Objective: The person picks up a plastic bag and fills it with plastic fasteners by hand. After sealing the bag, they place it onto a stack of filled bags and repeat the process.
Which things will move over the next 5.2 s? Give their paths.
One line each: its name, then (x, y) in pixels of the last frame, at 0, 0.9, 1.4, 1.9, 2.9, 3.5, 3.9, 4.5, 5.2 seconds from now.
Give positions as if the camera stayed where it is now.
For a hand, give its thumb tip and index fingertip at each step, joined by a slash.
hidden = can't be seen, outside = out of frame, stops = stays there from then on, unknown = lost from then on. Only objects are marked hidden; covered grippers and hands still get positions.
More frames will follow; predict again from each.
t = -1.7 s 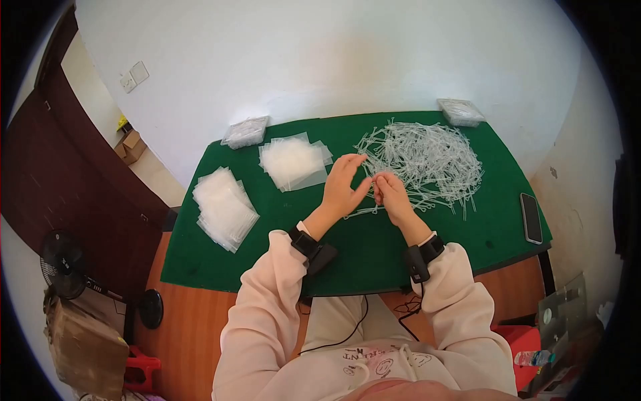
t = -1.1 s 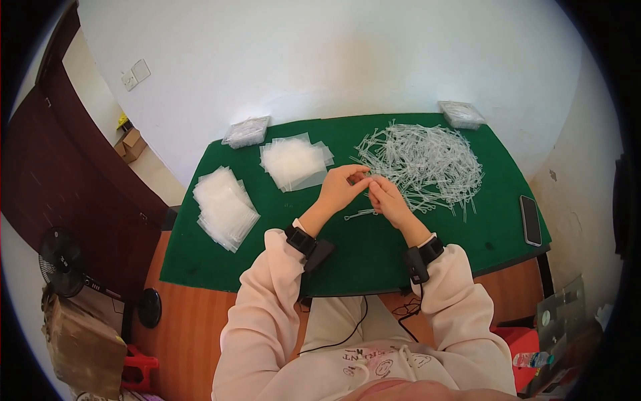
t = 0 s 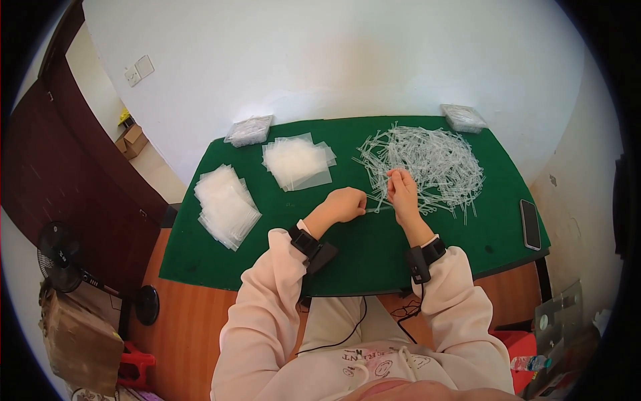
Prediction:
bunch of clear plastic fasteners: (394, 178) (388, 185) (398, 177) (382, 188) (409, 170) (402, 171) (350, 213) (365, 217) hidden
clear zip plastic bag: hidden hidden hidden hidden hidden hidden hidden (295, 173) (326, 200)
clear plastic loop fastener: (379, 211) (382, 191) hidden hidden hidden hidden hidden hidden hidden
clear plastic loop fastener: (381, 204) (381, 204) (381, 204) (380, 203) (378, 203) (376, 198) (351, 200) hidden hidden
left hand: (362, 213)/(359, 210) (378, 195)/(374, 196) (353, 221)/(344, 217) (352, 206)/(356, 206) (380, 205)/(368, 199) (370, 204)/(363, 205) (353, 211)/(353, 204) (293, 189)/(295, 184) (311, 217)/(314, 213)
right hand: (394, 171)/(387, 174) (390, 172)/(387, 175) (399, 172)/(395, 171) (383, 180)/(378, 181) (413, 163)/(406, 160) (404, 162)/(398, 161) (352, 201)/(348, 205) (355, 199)/(350, 202) (356, 205)/(357, 208)

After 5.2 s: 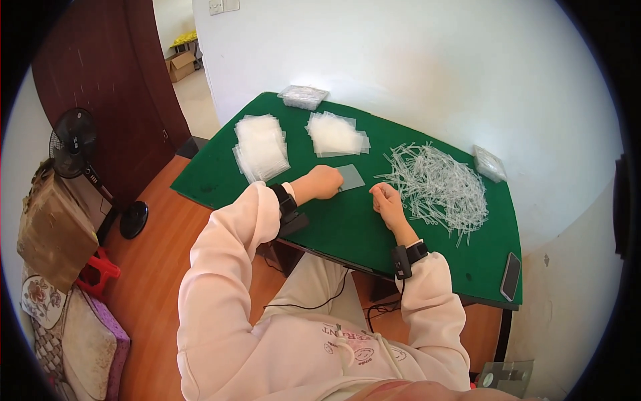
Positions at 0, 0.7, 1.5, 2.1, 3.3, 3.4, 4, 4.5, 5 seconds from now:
bunch of clear plastic fasteners: hidden hidden hidden hidden (393, 184) (393, 186) (383, 180) (384, 175) (372, 183)
clear zip plastic bag: (347, 177) (341, 177) (329, 172) (391, 166) (381, 163) (384, 165) (380, 178) (382, 176) (373, 182)
left hand: (328, 186)/(332, 185) (327, 195)/(323, 184) (334, 190)/(330, 189) (384, 184)/(382, 182) (384, 189)/(379, 186) (386, 192)/(385, 188) (384, 193)/(389, 166) (385, 197)/(384, 169) (381, 197)/(386, 172)
right hand: (372, 190)/(371, 194) (369, 189)/(375, 196) (363, 192)/(379, 200) (386, 178)/(388, 181) (388, 179)/(392, 178) (389, 178)/(393, 178) (396, 177)/(397, 181) (411, 156)/(395, 157) (383, 165)/(379, 158)

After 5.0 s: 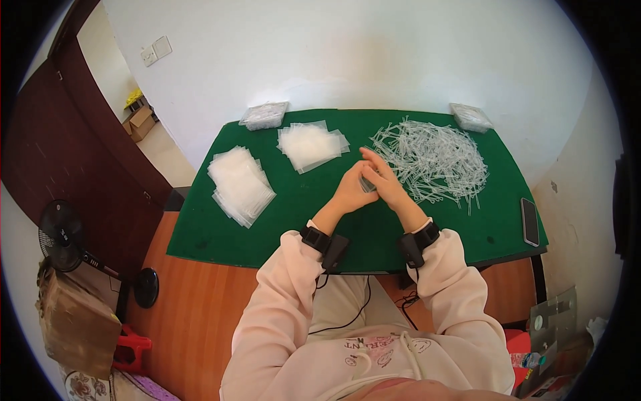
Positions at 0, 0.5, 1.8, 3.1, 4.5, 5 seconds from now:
bunch of clear plastic fasteners: (367, 183) (352, 185) (368, 197) (369, 205) (365, 209) (361, 207)
clear zip plastic bag: (367, 182) (352, 181) (369, 196) (370, 205) (365, 209) (362, 206)
left hand: (380, 195)/(377, 167) (343, 156)/(354, 146) (361, 176)/(361, 180) (362, 185)/(359, 183) (360, 191)/(356, 188) (353, 189)/(350, 188)
right hand: (372, 162)/(365, 156) (363, 182)/(359, 179) (373, 174)/(374, 179) (369, 184)/(371, 185) (365, 188)/(366, 187) (371, 187)/(374, 187)

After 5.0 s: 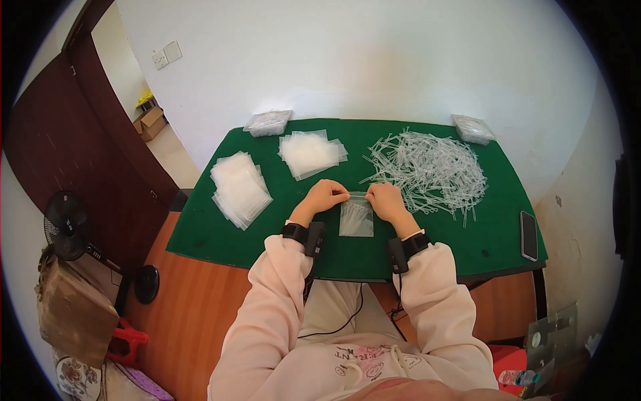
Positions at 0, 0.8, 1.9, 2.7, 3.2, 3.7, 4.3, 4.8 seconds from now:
bunch of clear plastic fasteners: (356, 216) (362, 210) (353, 218) (364, 221) (354, 219) (362, 216) (365, 220) (372, 212)
clear zip plastic bag: (357, 215) (364, 206) (354, 218) (364, 219) (354, 218) (361, 213) (364, 218) (372, 207)
right hand: (367, 196)/(370, 197) (373, 182)/(373, 184) (360, 189)/(361, 194) (363, 196)/(366, 194) (358, 197)/(361, 197) (365, 187)/(366, 193) (362, 188)/(364, 195) (374, 179)/(376, 188)

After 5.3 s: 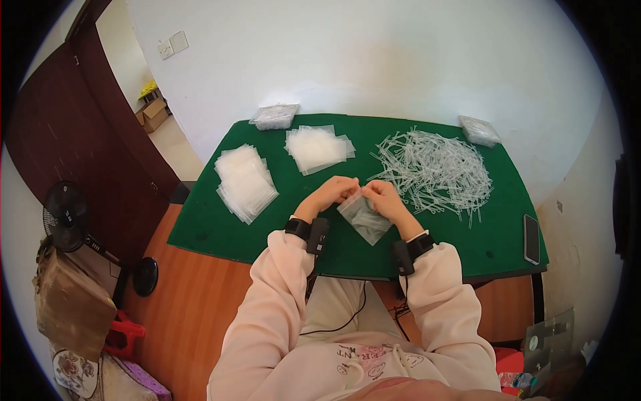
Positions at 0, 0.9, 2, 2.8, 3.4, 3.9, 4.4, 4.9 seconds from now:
bunch of clear plastic fasteners: (367, 220) (374, 188) (347, 197) hidden hidden hidden hidden hidden
clear zip plastic bag: (366, 216) (368, 187) (344, 194) (254, 190) (250, 191) stops
left hand: (356, 182)/(355, 191) (352, 178)/(354, 180) (329, 199)/(325, 199) (262, 206)/(244, 175) unknown
right hand: (364, 190)/(364, 196) (388, 170)/(388, 175) (374, 181)/(374, 183) (370, 185)/(373, 187) (391, 181)/(408, 168) unknown

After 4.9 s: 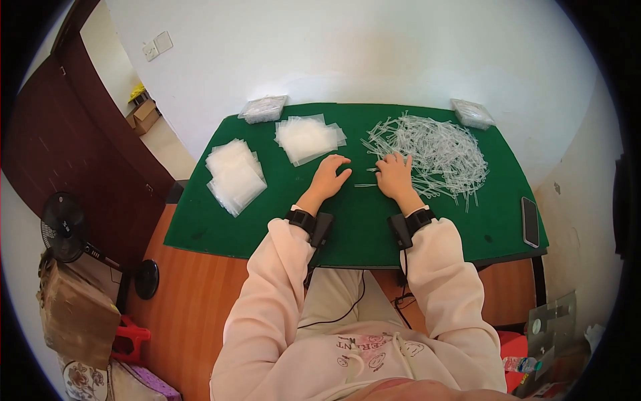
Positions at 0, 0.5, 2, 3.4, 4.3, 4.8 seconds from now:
clear plastic loop fastener: (375, 170) (369, 173) (368, 175) (365, 179) (367, 170) (335, 154)
left hand: (349, 172)/(348, 161) (347, 174)/(346, 165) (360, 173)/(367, 175) (359, 185)/(358, 181) (360, 170)/(366, 180) (334, 156)/(342, 162)
right hand: (377, 175)/(379, 165) (375, 175)/(375, 173) (368, 185)/(373, 177) (372, 178)/(373, 178) (372, 173)/(373, 168) (375, 179)/(375, 177)

